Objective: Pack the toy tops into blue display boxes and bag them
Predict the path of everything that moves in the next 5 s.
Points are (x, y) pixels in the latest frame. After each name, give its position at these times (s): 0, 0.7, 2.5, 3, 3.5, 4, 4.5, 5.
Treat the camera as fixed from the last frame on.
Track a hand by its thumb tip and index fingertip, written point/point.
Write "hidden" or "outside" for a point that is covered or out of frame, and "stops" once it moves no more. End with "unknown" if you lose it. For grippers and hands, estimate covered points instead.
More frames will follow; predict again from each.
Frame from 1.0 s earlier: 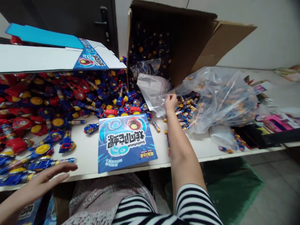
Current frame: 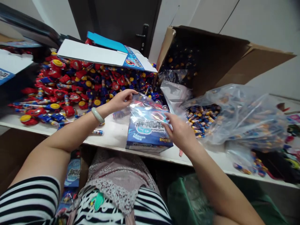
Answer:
filled blue display box: (149, 129) (149, 129) (149, 129) (150, 140) (150, 129) stops
clear plastic bag: (145, 111) (129, 104) (146, 93) (146, 92) (149, 99) (150, 97) (153, 95) (153, 97)
right hand: (161, 123)/(162, 114) (150, 108)/(152, 101) unknown

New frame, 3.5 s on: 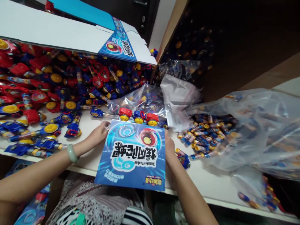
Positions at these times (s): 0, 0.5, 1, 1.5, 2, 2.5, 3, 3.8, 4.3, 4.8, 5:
filled blue display box: (134, 152) (133, 152) (133, 152) (133, 152) (133, 152) (133, 152) (130, 152) (127, 157) stops
clear plastic bag: (138, 105) (141, 103) (140, 105) (141, 107) (139, 125) (135, 135) (131, 143) (127, 151) (123, 171) (118, 183) (114, 192)
left hand: (112, 128)/(110, 121) (116, 106)/(117, 107) (109, 118)/(110, 118) (116, 118)/(115, 115) (101, 145)/(105, 140) (102, 147)/(104, 147) (90, 168)/(94, 170) (87, 167)/(92, 166) (94, 184)/(97, 184) (55, 195)/(57, 191) (49, 203)/(49, 198)
right hand: (157, 134)/(157, 128) (159, 116)/(157, 118) (164, 129)/(162, 129) (160, 129)/(159, 125) (162, 162)/(161, 159) (158, 157)/(155, 152) (156, 184)/(153, 181) (152, 182)/(148, 176) (139, 192)/(135, 188) outside/(160, 214) outside

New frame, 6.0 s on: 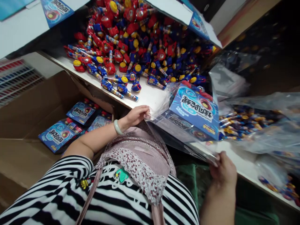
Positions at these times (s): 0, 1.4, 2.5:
left hand: (150, 109)/(147, 115) (144, 112)/(143, 110) (145, 121)/(148, 114)

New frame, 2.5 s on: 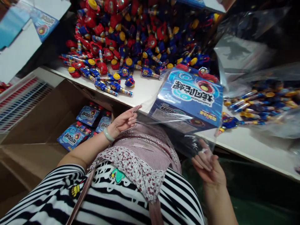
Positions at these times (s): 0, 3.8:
filled blue display box: (190, 100) (2, 79)
clear plastic bag: (183, 116) (53, 75)
left hand: (135, 114)/(141, 107) (6, 73)/(26, 72)
right hand: (212, 152)/(198, 141) (104, 114)/(96, 103)

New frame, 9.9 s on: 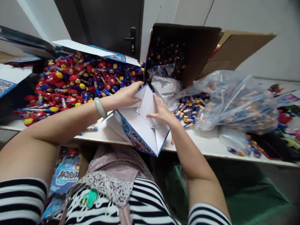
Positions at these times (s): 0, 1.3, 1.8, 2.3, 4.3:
blue display box with cyan insert: (141, 122) hidden (130, 107) (129, 108) (124, 119)

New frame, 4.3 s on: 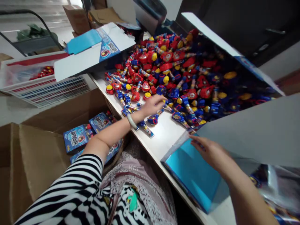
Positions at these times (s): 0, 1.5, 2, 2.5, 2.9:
blue display box with cyan insert: (197, 170) (204, 170) stops
red toy top: hidden (224, 145) (214, 138) (214, 140) (205, 138)
red toy top: hidden hidden (147, 87) (146, 97) (148, 99)
right hand: (191, 142)/(187, 139) (222, 146)/(233, 136) (212, 140)/(214, 127) (212, 142)/(212, 130) (204, 142)/(205, 130)

